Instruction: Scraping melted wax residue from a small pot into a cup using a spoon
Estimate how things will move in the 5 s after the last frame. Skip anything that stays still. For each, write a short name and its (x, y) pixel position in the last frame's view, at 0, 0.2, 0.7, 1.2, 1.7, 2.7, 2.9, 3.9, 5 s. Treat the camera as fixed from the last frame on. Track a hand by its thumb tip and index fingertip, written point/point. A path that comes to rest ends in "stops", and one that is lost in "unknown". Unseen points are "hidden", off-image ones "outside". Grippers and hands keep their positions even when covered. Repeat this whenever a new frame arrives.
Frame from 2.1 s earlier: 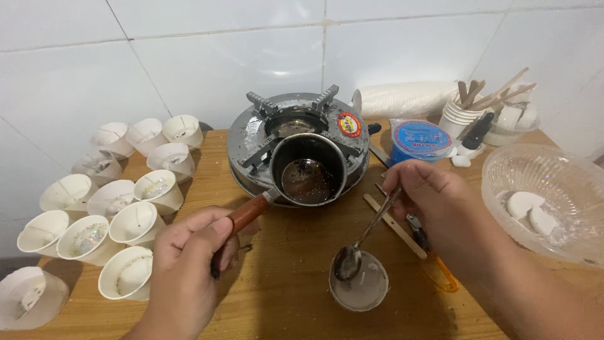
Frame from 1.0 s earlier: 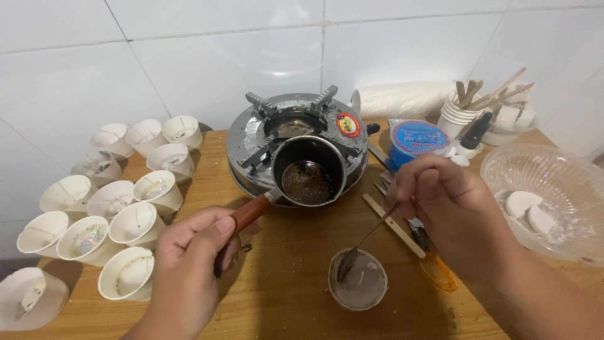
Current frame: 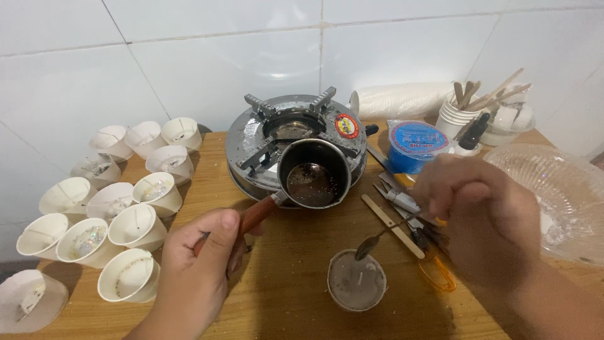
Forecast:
small metal pot with wooden handle: (310, 178) (310, 178) (311, 179) (312, 180) (313, 180) (313, 182) (317, 188) (332, 201) (332, 200)
metal spoon: (393, 228) (396, 246) (396, 254) (395, 254) (396, 256) (423, 224) (436, 186) (371, 192) (370, 188)
left hand: (232, 215)/(260, 233) (233, 212)/(259, 237) (232, 215)/(255, 245) (232, 216)/(252, 245) (233, 214)/(250, 248) (238, 215)/(265, 237) (244, 218)/(267, 239) (259, 236)/(270, 254) (256, 232)/(268, 252)
right hand: (474, 187)/(437, 214) (469, 227)/(437, 254) (453, 272)/(422, 270) (453, 270)/(423, 270) (457, 273)/(427, 277) (500, 194)/(507, 214) (551, 146)/(527, 163) (437, 202)/(408, 209) (451, 174)/(416, 186)

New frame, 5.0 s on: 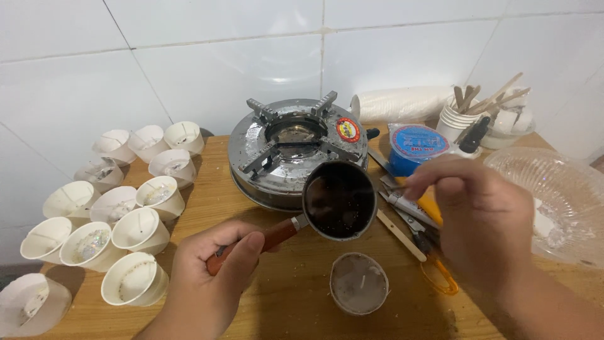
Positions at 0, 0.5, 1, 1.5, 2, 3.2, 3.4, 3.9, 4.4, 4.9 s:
metal spoon: (372, 191) (374, 180) (373, 212) (375, 196) (376, 185) (371, 207) (376, 200) (375, 209) (377, 205) (375, 191)
left hand: (259, 235)/(271, 255) (257, 235)/(272, 252) (263, 239)/(272, 253) (260, 238)/(266, 258) (258, 237)/(264, 259) (266, 242)/(275, 253) (263, 241)/(272, 254) (267, 243)/(275, 257) stops
right hand: (451, 178)/(417, 189) (456, 190)/(423, 189) (414, 261)/(397, 237) (446, 220)/(411, 212) (469, 174)/(427, 186) (438, 229)/(415, 221) (444, 228)/(418, 217) (418, 255)/(403, 241) (432, 223)/(409, 221) (468, 182)/(432, 186)

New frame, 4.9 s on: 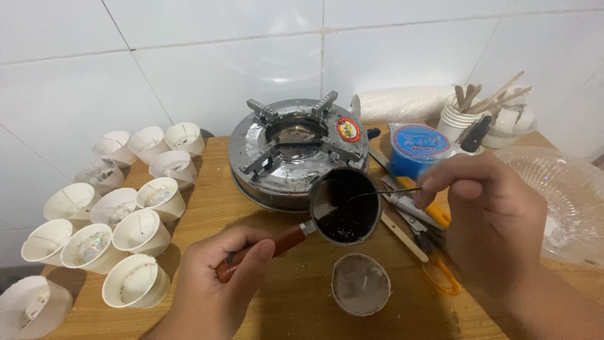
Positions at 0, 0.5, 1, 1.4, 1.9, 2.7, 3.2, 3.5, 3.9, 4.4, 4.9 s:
small metal pot with wooden handle: (340, 209) (333, 207) (335, 208) (333, 208) (329, 206) (311, 185) (312, 185) (312, 185) (313, 187) stops
metal spoon: (376, 193) (373, 203) (374, 207) (382, 202) (390, 207) (379, 227) (377, 231) (382, 228) (385, 229) (390, 228) (391, 227)
left hand: (268, 245)/(276, 260) (264, 240)/(268, 259) (263, 236)/(265, 261) (261, 234)/(262, 261) (255, 226)/(247, 269) (232, 212)/(263, 236) (237, 214)/(241, 255) (237, 213)/(265, 235) (238, 215)/(265, 238) (243, 218)/(255, 246) (246, 221)/(248, 253)
right hand: (469, 183)/(433, 187) (421, 166)/(407, 190) (421, 167)/(409, 191) (436, 158)/(419, 182) (449, 146)/(437, 178) (427, 159)/(411, 195) (414, 167)/(402, 201) (422, 163)/(407, 198) (441, 159)/(417, 198) (477, 172)/(439, 204) (480, 177)/(443, 204)

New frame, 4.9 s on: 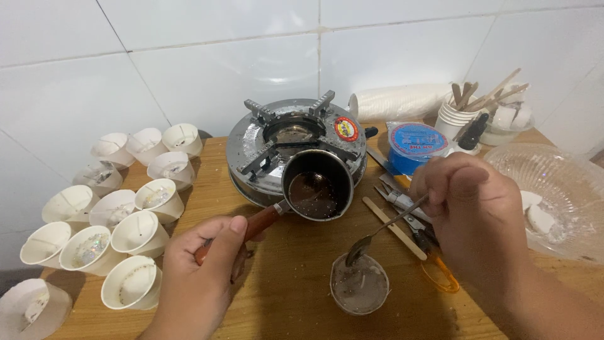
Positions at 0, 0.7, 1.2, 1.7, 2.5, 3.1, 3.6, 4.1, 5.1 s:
small metal pot with wooden handle: (313, 188) (321, 197) (326, 204) (327, 204) (339, 208) (328, 201) (329, 204) (326, 205) (316, 195)
metal spoon: (387, 225) (387, 197) (375, 184) (375, 184) (379, 196) (360, 203) (371, 198) (379, 204) (386, 212)
left hand: (243, 221)/(246, 253) (252, 226)/(260, 250) (255, 230)/(261, 254) (255, 230)/(263, 254) (272, 244)/(278, 257) (263, 237)/(269, 256) (258, 234)/(267, 255) (255, 229)/(254, 263) (244, 220)/(256, 254)
right hand: (474, 174)/(439, 202) (460, 141)/(437, 169) (448, 145)/(418, 164) (450, 148)/(418, 174) (455, 200)/(424, 207) (412, 169)/(398, 193) (434, 156)/(415, 184) (439, 150)/(432, 180) (439, 146)/(431, 179)

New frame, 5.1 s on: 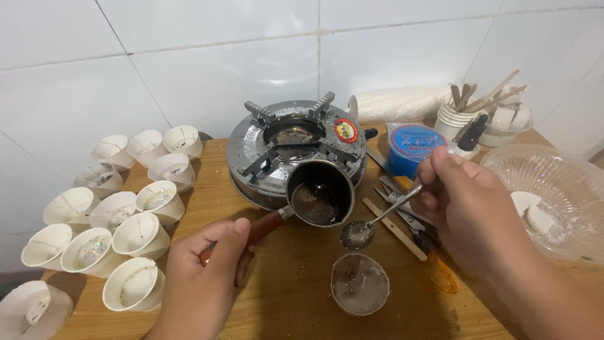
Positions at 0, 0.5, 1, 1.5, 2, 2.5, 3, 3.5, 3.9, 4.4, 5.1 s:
small metal pot with wooden handle: (316, 196) (305, 184) (307, 185) (309, 187) (311, 189) (313, 191) (315, 193) (320, 196) stops
metal spoon: (386, 212) (387, 216) (386, 224) (391, 229) (401, 236) (406, 248) (406, 233) (414, 224) (415, 248) (410, 252) (408, 259)
left hand: (245, 222)/(257, 256) (233, 217)/(245, 249) (234, 218)/(256, 240) (236, 219)/(244, 254) (239, 221)/(239, 258) (241, 224)/(250, 254) (242, 221)/(241, 265) (251, 227)/(261, 254) (249, 226)/(258, 255) (249, 226)/(261, 254) (247, 226)/(254, 260)
right hand: (439, 147)/(431, 180) (432, 150)/(422, 184) (427, 153)/(420, 188) (437, 152)/(422, 194) (453, 167)/(446, 213) (481, 184)/(473, 238) (489, 162)/(458, 218) (461, 174)/(460, 206) (484, 229)/(461, 211) (502, 259)/(474, 256) (486, 289)/(463, 279)

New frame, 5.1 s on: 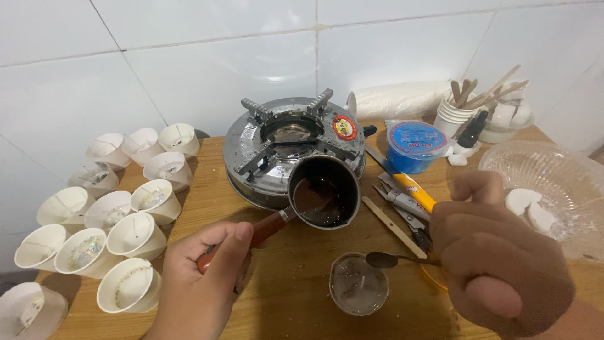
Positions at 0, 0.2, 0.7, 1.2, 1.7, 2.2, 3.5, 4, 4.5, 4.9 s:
small metal pot with wooden handle: (319, 195) (319, 195) (319, 195) (320, 195) (320, 196) (324, 200) (339, 211) (338, 211) (336, 209) (332, 207)
metal spoon: (410, 259) (410, 262) (410, 261) (410, 270) (411, 272) (432, 223) (374, 196) (375, 202) (372, 195) (370, 199)
left hand: (245, 225)/(252, 260) (247, 227)/(256, 253) (246, 226)/(254, 257) (247, 226)/(256, 258) (247, 226)/(249, 264) (251, 229)/(262, 254) (267, 248)/(271, 258) (266, 247)/(272, 259) (266, 246)/(272, 256) (266, 244)/(274, 253)
right hand: (492, 290)/(466, 279) (508, 303)/(468, 283) (514, 314)/(474, 284) (483, 317)/(474, 312) (461, 280)/(480, 321) (496, 170)/(502, 207) (464, 187)/(430, 198) (461, 191)/(425, 211) (452, 181)/(418, 198) (423, 165)/(405, 187)

